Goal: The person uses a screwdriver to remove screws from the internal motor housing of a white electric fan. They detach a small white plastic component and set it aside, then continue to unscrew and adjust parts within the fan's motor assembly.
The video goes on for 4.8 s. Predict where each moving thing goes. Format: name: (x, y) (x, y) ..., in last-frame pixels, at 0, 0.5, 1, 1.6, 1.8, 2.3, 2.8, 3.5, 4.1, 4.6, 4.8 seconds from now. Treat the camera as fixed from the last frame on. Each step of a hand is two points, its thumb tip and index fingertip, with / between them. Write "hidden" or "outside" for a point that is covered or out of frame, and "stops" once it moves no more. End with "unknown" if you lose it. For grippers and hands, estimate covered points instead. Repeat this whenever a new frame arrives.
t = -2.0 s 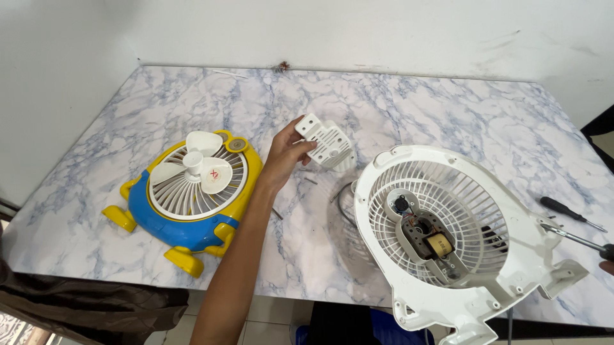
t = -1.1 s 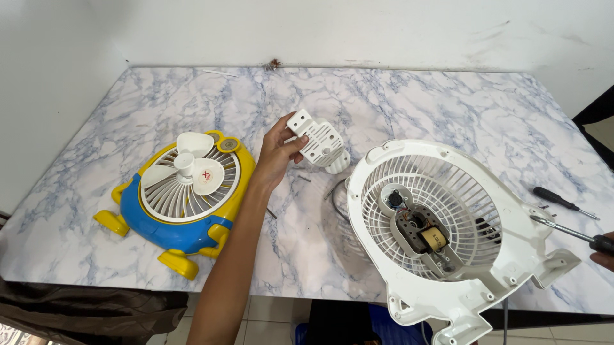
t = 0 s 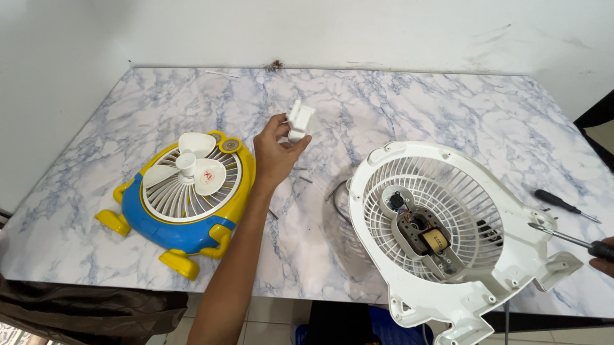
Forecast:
white slotted plastic motor cover: (299, 122) (295, 144) (296, 137) (299, 138) (299, 119) (300, 131) (305, 143) (313, 135) (317, 135) stops
long black-handled screwdriver: (581, 242) (578, 239) (576, 235) (585, 228) (589, 233) (591, 227) (590, 232) (590, 236) stops
left hand: (310, 139)/(297, 114) (300, 148)/(300, 134) (276, 152)/(282, 133) (278, 142)/(285, 131) (278, 141)/(286, 130) (277, 138)/(286, 133) (284, 143)/(290, 139) (287, 152)/(295, 141) (293, 154)/(300, 142) (294, 153)/(302, 141) (293, 148)/(300, 137)
right hand: (564, 249)/(571, 242) (560, 243)/(568, 235) (560, 239)/(568, 231) (577, 241)/(584, 233) (577, 244)/(583, 236) (582, 240)/(587, 233) (590, 249)/(599, 239) (588, 253)/(595, 243) stops

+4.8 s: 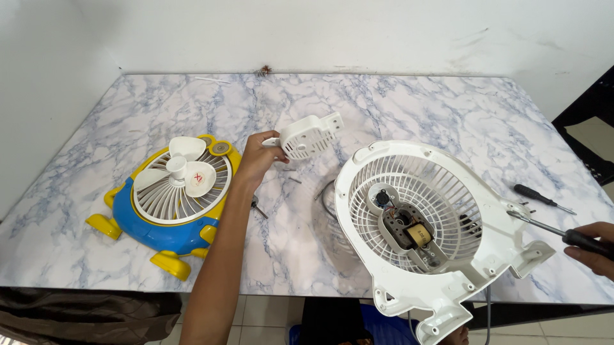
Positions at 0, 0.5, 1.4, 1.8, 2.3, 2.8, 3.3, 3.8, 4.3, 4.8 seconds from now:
white slotted plastic motor cover: (307, 137) (285, 112) (303, 119) (316, 143) (313, 143) (311, 142) (315, 142) (318, 142) (307, 133) (300, 133)
long black-handled screwdriver: (564, 234) (564, 234) (562, 233) (575, 230) (576, 232) (565, 231) stops
left hand: (281, 152)/(288, 141) (278, 143)/(275, 126) (295, 138)/(289, 135) (306, 151)/(308, 142) (304, 158)/(308, 148) (302, 154)/(306, 145) (303, 155)/(306, 148) (302, 153)/(306, 146) (289, 146)/(292, 135) (283, 144)/(284, 131)
right hand: (563, 250)/(572, 238) (562, 248)/(572, 239) (561, 249)/(564, 240) (581, 252)/(585, 245) (582, 253)/(585, 244) (572, 253)/(577, 245) (569, 255)/(578, 247) (566, 256)/(576, 248) (565, 252)/(569, 244) (563, 251)/(568, 243)

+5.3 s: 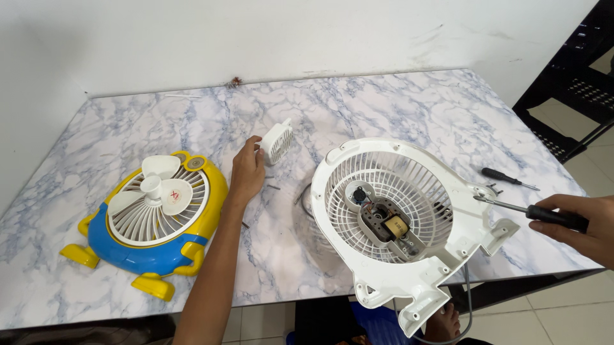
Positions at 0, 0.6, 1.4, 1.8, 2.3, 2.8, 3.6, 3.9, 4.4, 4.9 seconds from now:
white slotted plastic motor cover: (276, 142) (280, 145) (274, 140) (278, 146) (275, 149) (277, 148) (277, 148) (280, 148) (282, 153) (284, 154)
left hand: (261, 152)/(259, 140) (257, 159)/(272, 142) (254, 141)/(250, 127) (260, 145)/(262, 137) (260, 148)/(263, 141) (262, 148)/(261, 140) (252, 143)/(251, 135) (255, 144)/(254, 135) (264, 148)/(261, 140) (267, 148)/(264, 140)
right hand: (532, 228)/(535, 219) (533, 230)/(536, 221) (537, 229)/(539, 220) (541, 225)/(543, 214) (544, 224)/(547, 211) (540, 221)/(548, 209) (542, 222)/(548, 213) (545, 228)/(549, 218) (539, 231)/(543, 224) (542, 233)/(548, 228)

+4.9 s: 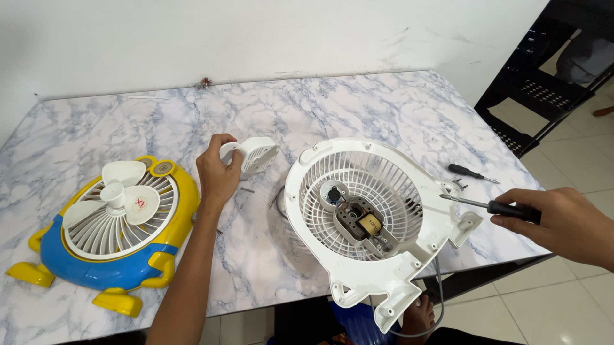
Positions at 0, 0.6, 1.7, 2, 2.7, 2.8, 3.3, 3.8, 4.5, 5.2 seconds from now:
left hand: (237, 150)/(234, 141) (238, 150)/(235, 143) (243, 150)/(243, 142) (241, 148)/(241, 140) (241, 152)/(244, 142) (242, 152)/(246, 141) (243, 152)/(247, 140) (244, 154)/(247, 141) stops

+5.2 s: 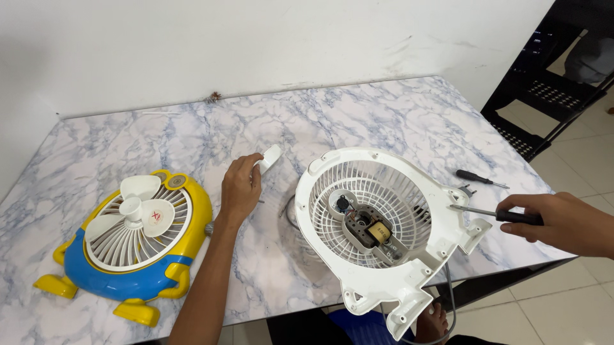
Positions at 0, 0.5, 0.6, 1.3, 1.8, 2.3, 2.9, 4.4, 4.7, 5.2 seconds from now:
long black-handled screwdriver: (498, 215) (495, 214) (495, 213) (499, 213) (498, 210) (500, 204) (505, 201) (504, 203) stops
left hand: (257, 167)/(261, 156) (259, 167)/(264, 156) (258, 167)/(264, 157) (259, 169)/(267, 159) (269, 186)/(272, 174) (279, 185)/(268, 161) (280, 186)/(268, 159) (275, 175)/(262, 159) (268, 170)/(266, 160) (272, 174)/(266, 169)
right hand: (504, 229)/(507, 224) (501, 229)/(504, 223) (501, 230)/(504, 223) (504, 230)/(507, 223) (504, 226)/(507, 216) (504, 221)/(511, 211) (510, 217)/(517, 205) (510, 221)/(515, 210) stops

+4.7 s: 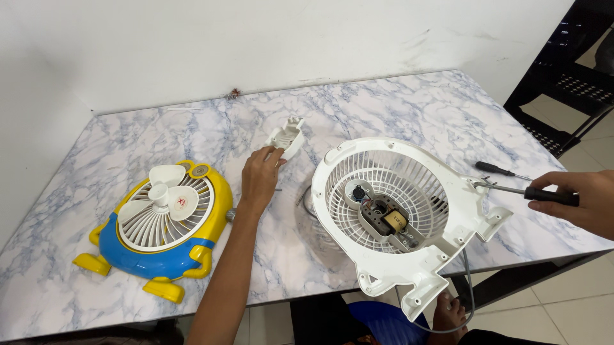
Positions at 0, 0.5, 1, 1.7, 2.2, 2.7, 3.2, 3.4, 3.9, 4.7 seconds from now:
white slotted plastic motor cover: (286, 140) (289, 151) (291, 157) (287, 149) (290, 141) (279, 136) (288, 159) (284, 144) (290, 151) (292, 147)
long black-handled screwdriver: (527, 193) (525, 193) (528, 194) (527, 192) (526, 193) (524, 194) (521, 194) (516, 193) (453, 168) (422, 184)
left hand: (283, 160)/(281, 151) (288, 164)/(282, 160) (289, 167)/(283, 162) (283, 168)/(283, 161) (280, 156)/(278, 150) (266, 143)/(271, 145) (286, 167)/(283, 162) stops
right hand: (532, 210)/(538, 200) (535, 210)/(539, 200) (531, 209)/(536, 196) (534, 210)/(540, 199) (535, 212)/(538, 200) (533, 212)/(535, 200) (531, 212)/(535, 202) (523, 210)/(529, 197) (458, 183)/(462, 176) (434, 193)/(431, 186)

